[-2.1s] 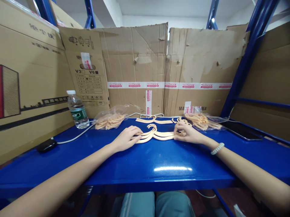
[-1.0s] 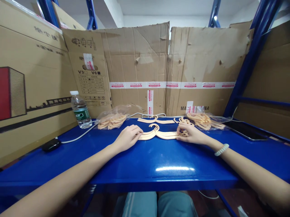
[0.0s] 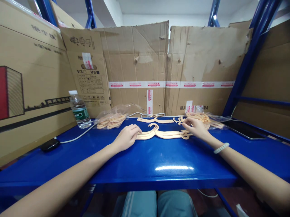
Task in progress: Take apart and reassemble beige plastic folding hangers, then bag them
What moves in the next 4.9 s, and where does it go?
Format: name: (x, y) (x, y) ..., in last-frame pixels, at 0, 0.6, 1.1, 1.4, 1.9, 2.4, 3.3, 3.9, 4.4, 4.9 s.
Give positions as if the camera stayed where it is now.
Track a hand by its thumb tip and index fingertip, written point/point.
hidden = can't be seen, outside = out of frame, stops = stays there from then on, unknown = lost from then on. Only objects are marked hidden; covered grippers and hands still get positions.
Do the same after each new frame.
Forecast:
beige folding hanger: (155, 121) (155, 121) (155, 120) (155, 119) (164, 112) (155, 121) (154, 123) stops
beige hanger end piece: hidden hidden hidden hidden hidden hidden (181, 122) (180, 115) (184, 111) (184, 119)
left hand: (136, 132)/(141, 135) (138, 132)/(143, 136) (139, 133)/(142, 135) (138, 132)/(142, 135) (139, 130)/(143, 124) (141, 130)/(145, 129) (138, 130)/(142, 130) stops
right hand: (183, 123)/(184, 126) (183, 121)/(182, 122) (168, 123)/(167, 119) (168, 122)/(167, 120) (178, 121)/(180, 122) (174, 124)/(175, 126) (179, 126)/(178, 129) (186, 111)/(185, 112) (178, 121)/(180, 120) (176, 127)/(179, 127)

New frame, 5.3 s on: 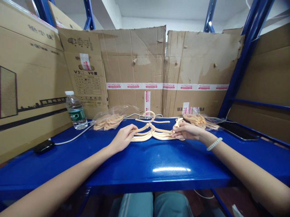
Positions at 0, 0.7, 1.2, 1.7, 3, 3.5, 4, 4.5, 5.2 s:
beige folding hanger: (150, 125) (150, 123) (148, 123) (151, 133) (152, 136) stops
beige hanger end piece: (179, 122) (182, 120) (183, 118) (185, 138) stops
left hand: (135, 131)/(138, 132) (138, 131)/(139, 133) (138, 133)/(139, 133) (135, 138)/(135, 139) (134, 137)/(135, 140) (135, 137)/(137, 139) stops
right hand: (171, 130)/(175, 129) (170, 128)/(176, 128) (175, 120)/(174, 121) (186, 138)/(184, 136) (186, 139)/(188, 136) (184, 130)/(188, 131) (183, 130)/(187, 131) (182, 131)/(187, 132) (184, 127)/(186, 129)

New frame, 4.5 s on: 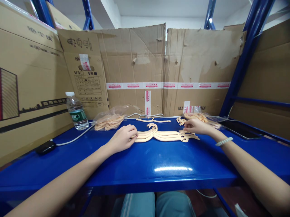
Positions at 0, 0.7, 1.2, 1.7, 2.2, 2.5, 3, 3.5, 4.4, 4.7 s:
beige hanger end piece: hidden hidden hidden hidden (183, 119) (187, 114) (182, 112) (172, 118) (177, 116) (181, 121)
left hand: (135, 136)/(137, 138) (135, 135)/(136, 137) (135, 135)/(137, 137) (136, 132)/(138, 133) (147, 122)/(147, 118) (148, 121)/(148, 118) (142, 124)/(143, 123) (141, 130)/(142, 129) stops
right hand: (184, 130)/(188, 131) (185, 126)/(187, 128) (189, 123)/(184, 123) (184, 124)/(181, 125) (184, 123)/(181, 125) (188, 115)/(186, 115) (185, 110)/(185, 113) (177, 123)/(177, 120) (175, 128)/(177, 124) (176, 127)/(178, 127)

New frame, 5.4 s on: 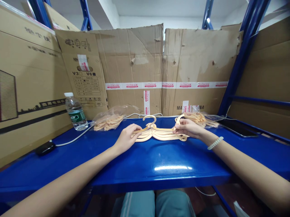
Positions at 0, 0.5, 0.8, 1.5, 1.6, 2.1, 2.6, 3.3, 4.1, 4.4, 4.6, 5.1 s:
beige folding hanger: (152, 130) (152, 130) (152, 130) (152, 130) (152, 130) (152, 130) (154, 129) (154, 128) (153, 128) (153, 128) (154, 128) (157, 125)
beige folding hanger: (152, 133) (152, 133) (152, 133) (152, 133) (152, 133) (152, 133) (154, 131) (154, 130) (154, 130) (154, 130) (154, 130) (158, 127)
beige folding hanger: (152, 136) (152, 136) (152, 136) (152, 136) (152, 136) (152, 136) (155, 133) (155, 132) (154, 132) (154, 132) (155, 133) (158, 129)
beige folding hanger: (150, 126) (149, 122) (147, 121) (153, 140) (153, 141) (153, 138) (155, 136) (155, 135) (155, 135) (155, 135) (155, 136) (158, 131)
beige hanger end piece: (179, 119) (182, 117) (182, 116) (193, 144) (196, 147) (192, 143) (187, 136) (192, 138) (192, 138) (192, 138) (190, 138) hidden
left hand: (141, 132)/(142, 132) (141, 131)/(143, 130) (139, 130)/(140, 129) (139, 145)/(140, 145) (138, 145)/(139, 146) (140, 142)/(140, 144) (141, 138)/(142, 141) (141, 140)/(142, 142) (142, 140)/(143, 142) (142, 140)/(143, 142) (142, 139)/(144, 137) (139, 134)/(142, 128)
right hand: (172, 127)/(177, 127) (171, 125)/(177, 125) (180, 115)/(179, 115) (189, 142)/(188, 138) (189, 144)/(188, 140) (186, 145)/(188, 141) (184, 136)/(190, 135) unknown

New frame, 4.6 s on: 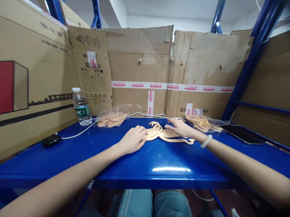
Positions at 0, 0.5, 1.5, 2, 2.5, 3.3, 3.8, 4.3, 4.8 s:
beige folding hanger: (158, 133) (162, 129) stops
beige folding hanger: (159, 136) (162, 132) (162, 132) (161, 132) stops
beige hanger end piece: hidden hidden hidden hidden (182, 122) (172, 112) (151, 131) (137, 124) (134, 123)
left hand: (145, 138)/(147, 136) (142, 133)/(145, 127) (143, 133)/(146, 127) (143, 131)/(145, 126) (141, 128)/(145, 125) (147, 129)/(148, 128) (158, 136)/(156, 137) (148, 127)/(145, 130) (147, 128)/(142, 129)
right hand: (165, 126)/(165, 122) (165, 134)/(165, 130) (169, 135)/(164, 130) (173, 126)/(169, 124) (180, 125)/(179, 122) (181, 115)/(179, 115) (159, 140)/(159, 138) (167, 133)/(167, 132) (169, 133)/(170, 134)

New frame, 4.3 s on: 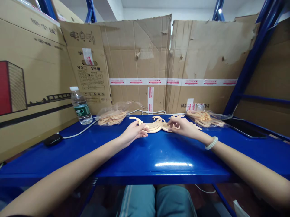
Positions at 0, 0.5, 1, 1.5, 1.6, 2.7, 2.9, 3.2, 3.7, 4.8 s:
beige folding hanger: (161, 128) (161, 126) (164, 122) (168, 118) (168, 118) (166, 118) (164, 117) (168, 112) (162, 133) (161, 126)
beige hanger end piece: (137, 121) (133, 120) (131, 121) (133, 119) (133, 119) (130, 119) (130, 120) (130, 115) (120, 144) (128, 131)
right hand: (168, 129)/(168, 128) (169, 129)/(170, 130) (169, 128)/(173, 128) (172, 125)/(173, 124) (172, 125)/(173, 124) (171, 125)/(171, 124) (170, 124)/(170, 124) (171, 120)/(171, 119) (172, 138)/(173, 138) (166, 130)/(164, 130)

